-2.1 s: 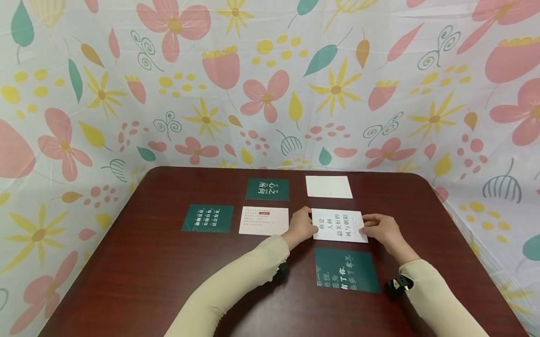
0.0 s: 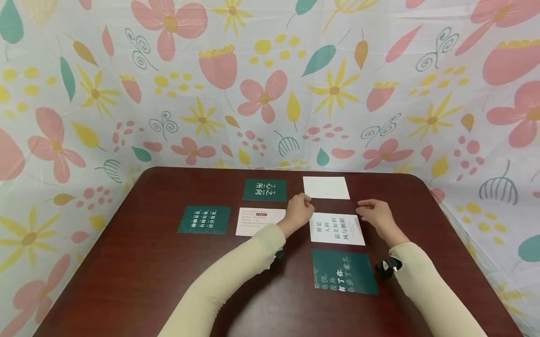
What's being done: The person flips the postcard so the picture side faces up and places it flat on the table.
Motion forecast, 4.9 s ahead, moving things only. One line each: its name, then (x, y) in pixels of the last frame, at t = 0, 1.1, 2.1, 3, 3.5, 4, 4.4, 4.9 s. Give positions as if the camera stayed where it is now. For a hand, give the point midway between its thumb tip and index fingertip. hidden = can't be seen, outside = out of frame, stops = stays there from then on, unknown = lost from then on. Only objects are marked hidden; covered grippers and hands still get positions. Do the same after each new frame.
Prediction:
left hand: (319, 202) (316, 188) (315, 191) (313, 180) (315, 180) (315, 190) (316, 190) (317, 195)
right hand: (367, 205) (359, 188) (359, 188) (362, 179) (365, 180) (360, 184) (359, 191) (356, 195)

